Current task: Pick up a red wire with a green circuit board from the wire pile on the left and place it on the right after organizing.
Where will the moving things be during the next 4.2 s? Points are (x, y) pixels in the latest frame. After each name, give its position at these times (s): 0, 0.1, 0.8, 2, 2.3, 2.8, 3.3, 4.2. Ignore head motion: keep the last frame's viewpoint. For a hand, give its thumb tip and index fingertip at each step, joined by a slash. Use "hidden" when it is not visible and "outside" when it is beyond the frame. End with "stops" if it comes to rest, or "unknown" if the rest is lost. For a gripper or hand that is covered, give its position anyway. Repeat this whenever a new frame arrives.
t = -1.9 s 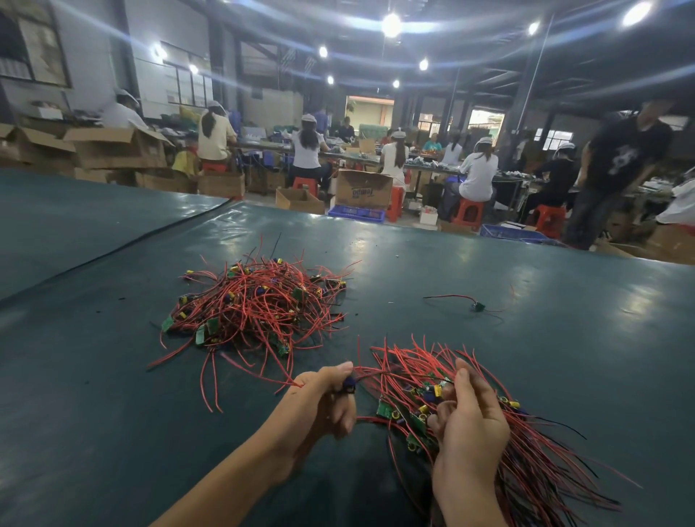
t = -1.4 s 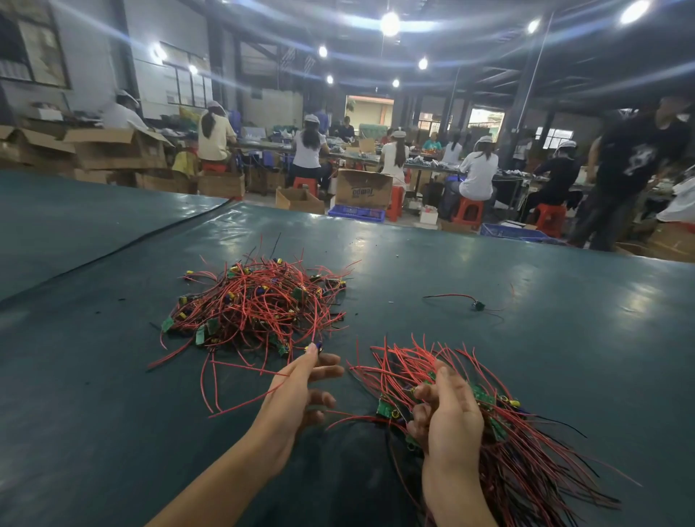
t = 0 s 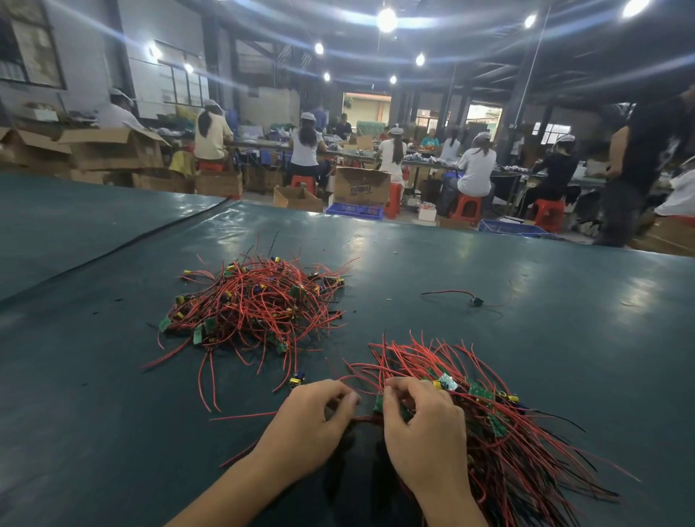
red wire with green circuit board: (296, 380) (296, 380) (296, 380) (296, 380) (293, 384) (287, 389) (322, 346) (380, 377)
left hand: (355, 391)/(361, 397) (347, 376)/(357, 381) (374, 403)/(359, 434) (313, 350)/(313, 344) (320, 385)/(312, 364) (308, 373)/(296, 375) (333, 354)/(330, 335) (373, 404)/(358, 406)
right hand: (385, 384)/(381, 379) (383, 386)/(380, 378) (357, 390)/(369, 349) (372, 400)/(380, 396) (370, 402)/(376, 398) (368, 403)/(373, 393) (372, 391)/(373, 393) (391, 367)/(381, 376)

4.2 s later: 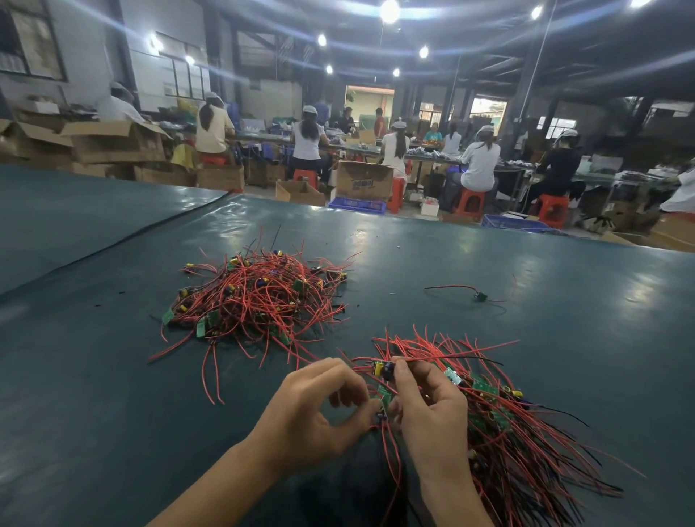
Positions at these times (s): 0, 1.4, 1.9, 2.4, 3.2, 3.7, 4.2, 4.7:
red wire with green circuit board: (384, 371) (417, 403) (407, 409) hidden hidden hidden hidden hidden
red wire with green circuit board: (285, 339) hidden (279, 338) (367, 376) (355, 370) (362, 357) (378, 391) (376, 388)
left hand: (377, 397)/(362, 399) (299, 359)/(292, 326) (296, 333)/(290, 334) (370, 381)/(350, 330) (339, 353)/(342, 350) (338, 346)/(340, 344) (379, 391)/(373, 373) (380, 388)/(369, 366)
right hand: (395, 361)/(385, 370) (394, 383)/(407, 362) (378, 381)/(381, 368) (381, 359)/(352, 378) (405, 357)/(386, 371) (442, 350)/(428, 355) (446, 349)/(437, 349) (427, 351)/(393, 362)

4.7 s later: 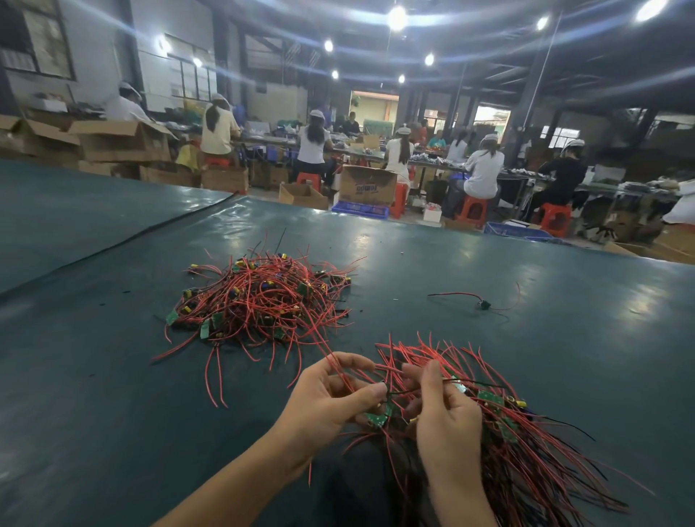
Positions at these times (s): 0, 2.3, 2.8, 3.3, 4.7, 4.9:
red wire with green circuit board: (382, 396) (354, 371) (379, 377) (349, 378) (375, 391) (358, 382)
left hand: (386, 395)/(375, 372) (363, 358)/(384, 355) unknown
right hand: (434, 359)/(399, 369) (400, 367)/(378, 400) (393, 364)/(373, 381) (367, 383)/(356, 378) (461, 357)/(444, 360) (453, 353)/(430, 359)

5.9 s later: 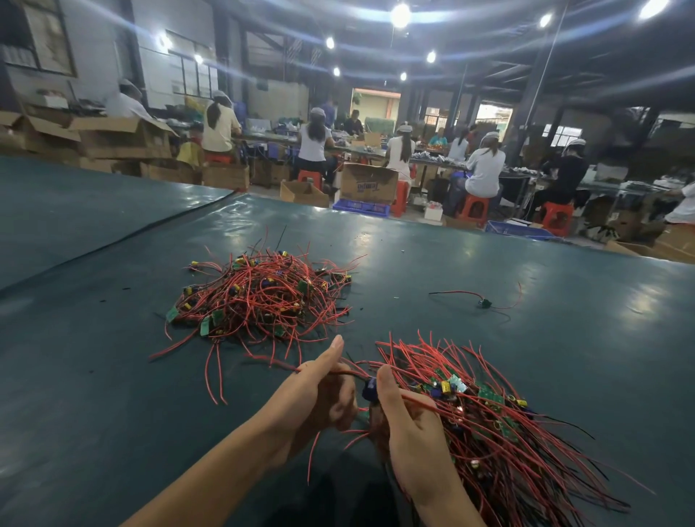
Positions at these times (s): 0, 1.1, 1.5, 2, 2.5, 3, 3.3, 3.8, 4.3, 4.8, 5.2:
red wire with green circuit board: (371, 389) (425, 395) (423, 392) hidden hidden hidden hidden hidden hidden hidden hidden
red wire with green circuit board: hidden hidden hidden (297, 367) (370, 385) (337, 367) (324, 343) (325, 357) (364, 387) (363, 384) (360, 381)
left hand: (346, 337)/(339, 405) (298, 366)/(284, 335) (292, 360)/(294, 361) (318, 356)/(313, 368) (377, 405)/(373, 412) (345, 347)/(362, 383) (336, 340)/(347, 351) (342, 348)/(346, 358) (374, 379)/(379, 404) (367, 378)/(379, 383) (369, 376)/(375, 383)
right hand: (378, 367)/(364, 429) (435, 367)/(404, 370) (424, 364)/(399, 366) (402, 362)/(381, 370) (374, 374)/(357, 394) (368, 381)/(344, 403) (372, 378)/(350, 395) (427, 362)/(402, 345) (396, 369)/(375, 363) (396, 366)/(376, 365) (382, 371)/(366, 378)

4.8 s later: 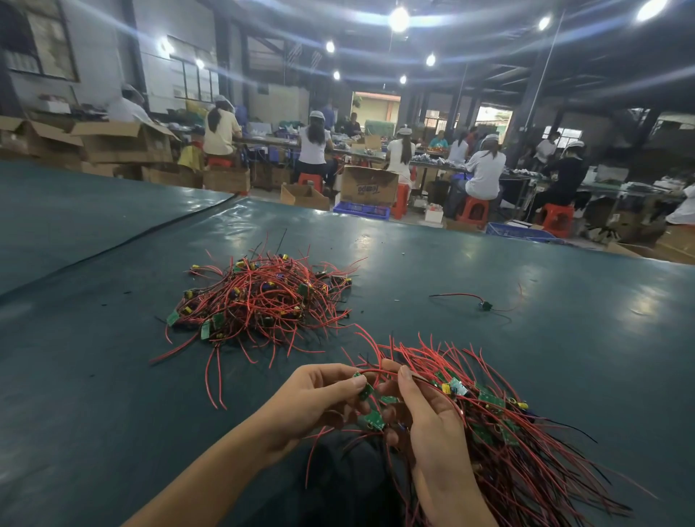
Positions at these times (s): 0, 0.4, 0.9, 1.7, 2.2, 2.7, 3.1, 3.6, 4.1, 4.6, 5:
red wire with green circuit board: (363, 387) (360, 384) (362, 378) (358, 386) (353, 384) (366, 394) (383, 391) (362, 394) (357, 394) (355, 385) (357, 388)
left hand: (367, 381)/(378, 386) (368, 379)/(375, 386) (367, 363)/(357, 391) (365, 398)/(376, 373) (358, 395)/(374, 360) (369, 394)/(364, 399) (344, 350)/(347, 379) (386, 387)/(366, 426) (381, 388)/(361, 425) (372, 376)/(361, 413) (384, 381)/(373, 420)
right hand: (396, 369)/(375, 368) (381, 374)/(366, 381) (372, 380)/(355, 384) (388, 370)/(377, 389) (361, 390)/(363, 372) (376, 382)/(364, 386) (404, 371)/(392, 368) (376, 375)/(366, 388) (383, 377)/(362, 392) (449, 365)/(432, 365) (377, 371)/(362, 385)

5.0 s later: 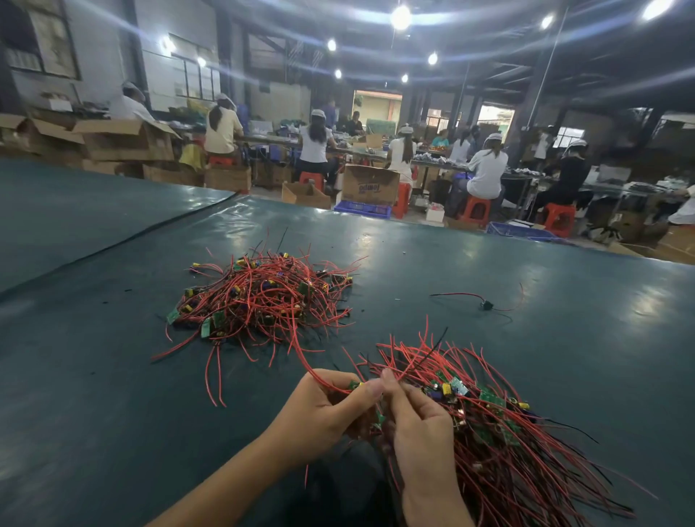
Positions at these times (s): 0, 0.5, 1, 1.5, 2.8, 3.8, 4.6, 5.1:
red wire with green circuit board: (357, 388) (368, 395) (365, 386) (329, 336) (358, 369) (363, 378) (373, 388) (378, 392)
left hand: (384, 380)/(373, 420) (393, 392)/(376, 430) (391, 384)/(381, 414) (339, 339)/(358, 339) (364, 355)/(383, 373) (368, 364)/(388, 383) (381, 378)/(391, 399) (386, 384)/(389, 415)
right hand: (377, 370)/(361, 385) (433, 363)/(417, 368) (456, 365)/(439, 366) (428, 364)/(414, 366) (396, 375)/(381, 379) (395, 375)/(376, 383) (380, 368)/(365, 375) (382, 377)/(370, 387)

